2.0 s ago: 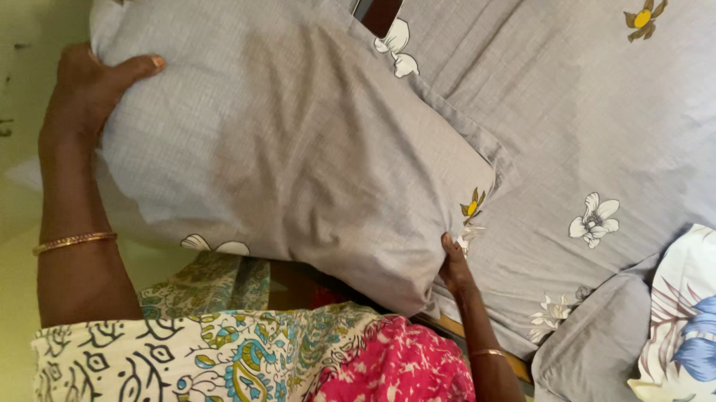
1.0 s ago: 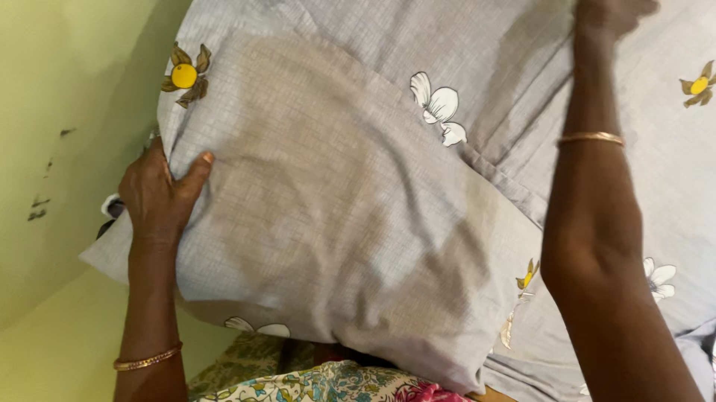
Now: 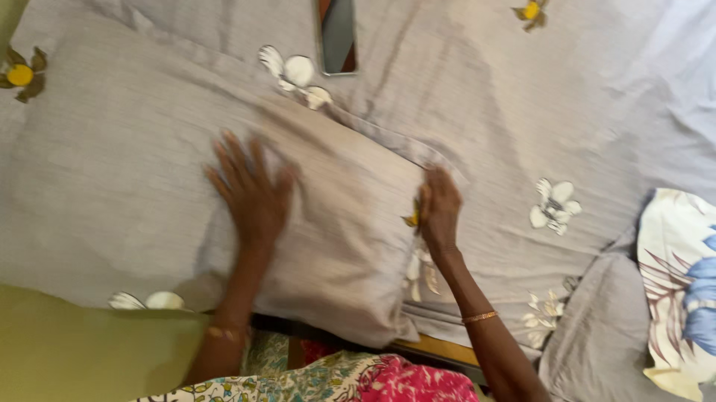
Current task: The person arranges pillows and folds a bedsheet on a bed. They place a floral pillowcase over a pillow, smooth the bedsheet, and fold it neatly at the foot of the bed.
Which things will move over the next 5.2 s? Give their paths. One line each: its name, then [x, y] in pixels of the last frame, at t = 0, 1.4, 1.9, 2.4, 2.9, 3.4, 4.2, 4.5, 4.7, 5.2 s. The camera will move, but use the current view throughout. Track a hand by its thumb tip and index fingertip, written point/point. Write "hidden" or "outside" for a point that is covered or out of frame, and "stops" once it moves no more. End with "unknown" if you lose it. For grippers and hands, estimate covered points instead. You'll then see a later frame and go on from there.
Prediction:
grey floral pillow: [207, 184] [244, 201] [229, 192] [302, 207] stops
cream pillow with blue leaf print: [682, 296] [682, 296] [682, 296] [682, 296] [696, 275] [703, 282] [609, 264] [610, 268] [642, 227] [543, 241]
left hand: [295, 174]/[255, 141] [414, 314]/[393, 308] [396, 311]/[412, 285] [602, 340]/[580, 326] [707, 315]/[630, 302] outside [592, 317]/[574, 308] [620, 295]/[604, 286] [632, 275]/[612, 262] [477, 284]/[467, 272]
right hand: [421, 189]/[426, 174] [415, 272]/[412, 280] [445, 302]/[444, 297] outside outside outside outside outside outside outside/[695, 313]

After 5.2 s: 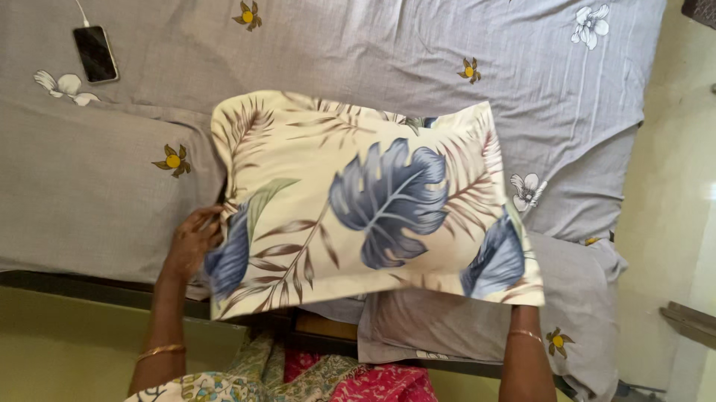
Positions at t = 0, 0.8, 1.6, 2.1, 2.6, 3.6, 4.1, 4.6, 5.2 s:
cream pillow with blue leaf print: [369, 207] [333, 227] [273, 242] [247, 245] stops
left hand: [212, 216]/[218, 214] [181, 204]/[176, 183] [175, 216]/[142, 208] [400, 291]/[392, 241] [394, 278]/[382, 233] [497, 312]/[502, 263] [482, 295]/[501, 260] [486, 307]/[496, 272] [530, 315]/[508, 316]
right hand: [516, 238]/[506, 238] [479, 229]/[467, 238] [408, 263]/[406, 264] [460, 253]/[473, 233] [532, 259]/[542, 246] [529, 254]/[539, 239] [539, 240]/[538, 233] [541, 240]/[538, 233] [534, 237]/[529, 231]

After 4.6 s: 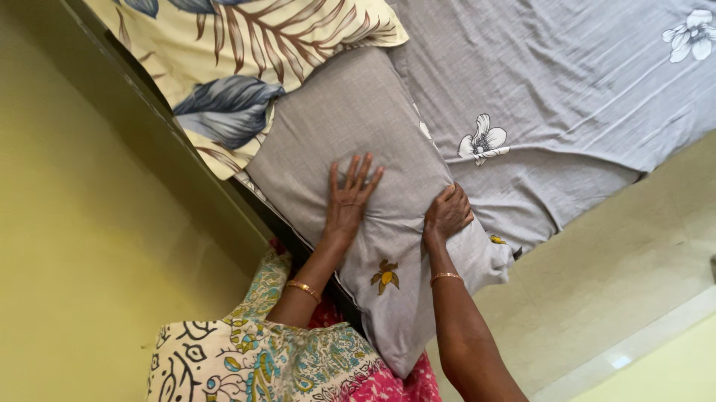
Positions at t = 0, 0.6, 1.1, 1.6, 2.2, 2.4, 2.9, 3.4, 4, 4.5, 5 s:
grey floral pillow: [364, 190] [364, 190] [364, 190] [377, 214] [390, 216] [414, 223] [414, 216] [425, 219] [383, 188] [399, 216] [378, 200]
left hand: [346, 195]/[382, 166] [379, 238]/[359, 221] [360, 247]/[330, 248] [381, 303]/[365, 308] [391, 298]/[380, 315] [414, 315]/[403, 331] [365, 269]/[358, 270] [386, 314]/[404, 326] [392, 307]/[380, 312] [396, 341]/[399, 349] [463, 298]/[442, 286]
right hand: [452, 186]/[456, 184] [448, 181]/[451, 179] [448, 176]/[449, 173] [445, 169]/[444, 169] [462, 181]/[462, 201] [494, 205]/[489, 221] [479, 165]/[471, 155] [523, 183]/[496, 177] [487, 199]/[480, 197] [515, 242]/[510, 245] [522, 239]/[523, 230]

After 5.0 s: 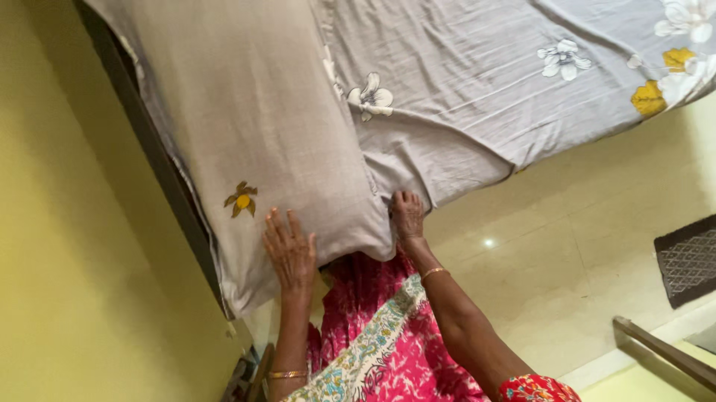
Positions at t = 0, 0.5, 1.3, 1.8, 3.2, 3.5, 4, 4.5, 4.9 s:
grey floral pillow: [257, 128] [230, 112] [230, 112] [230, 112] hidden hidden hidden hidden hidden
grey floral bedsheet: [492, 84] [492, 84] [490, 11] outside outside outside outside outside outside
left hand: [311, 236]/[286, 210] [334, 222]/[308, 183] [511, 145]/[503, 111] [572, 109]/[568, 72] outside outside outside outside outside
right hand: [396, 206]/[397, 197] [445, 174]/[449, 163] [541, 123]/[555, 99] [590, 81]/[609, 54] outside outside outside outside outside

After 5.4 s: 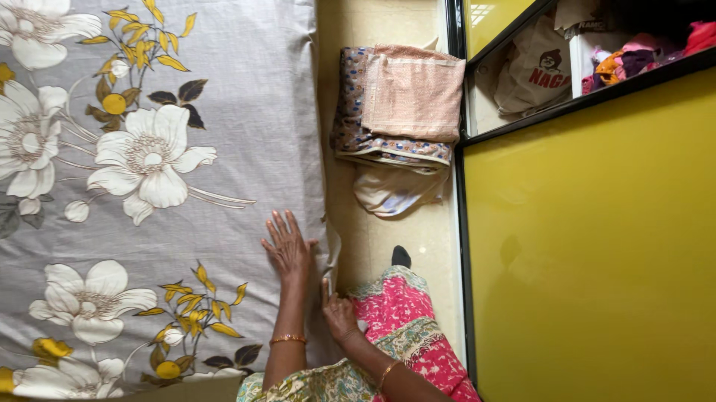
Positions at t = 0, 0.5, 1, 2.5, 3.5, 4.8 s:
folded peach towel: [413, 95] [413, 95] [413, 95] [411, 101] [270, 58] [176, 238]
left hand: [315, 238]/[284, 213] [323, 190]/[279, 180] [322, 188]/[279, 178] [384, 123]/[379, 126] [274, 165]/[265, 166] [243, 239]/[209, 240]
right hand: [335, 305]/[327, 280] [383, 243]/[379, 228] [377, 167]/[378, 167] [442, 133]/[438, 138] [304, 5]/[287, 5] [217, 220]/[205, 194]

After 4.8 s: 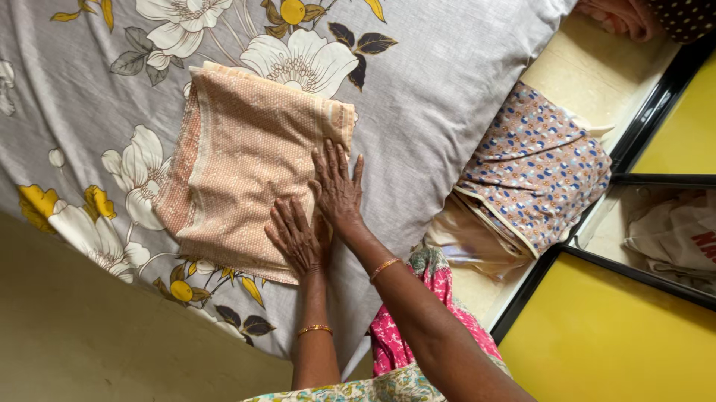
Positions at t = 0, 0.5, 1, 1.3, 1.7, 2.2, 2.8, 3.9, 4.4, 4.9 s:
folded peach towel: [257, 173] [243, 173] [252, 188] [252, 188] [252, 188] [252, 188] [252, 188] [252, 188] hidden hidden
pink blanket with blue pattern: [535, 168] [535, 168] [535, 168] [535, 168] [535, 168] [522, 176] [539, 171] outside [219, 130] [234, 152]
left hand: [319, 217]/[290, 198] [312, 220]/[286, 201] [353, 194]/[333, 176] [445, 133]/[423, 107] [509, 173]/[507, 150] [477, 157]/[455, 148] [502, 183]/[492, 173] [570, 98]/[561, 90] [320, 212]/[325, 205] [366, 249]/[371, 251]
right hand: [307, 182]/[313, 151] [315, 191]/[317, 158] [356, 197]/[356, 169] [467, 214]/[458, 193] [501, 238]/[501, 235] [515, 212]/[533, 210] [523, 204]/[532, 203] outside [294, 213]/[255, 212] [303, 235]/[268, 228]

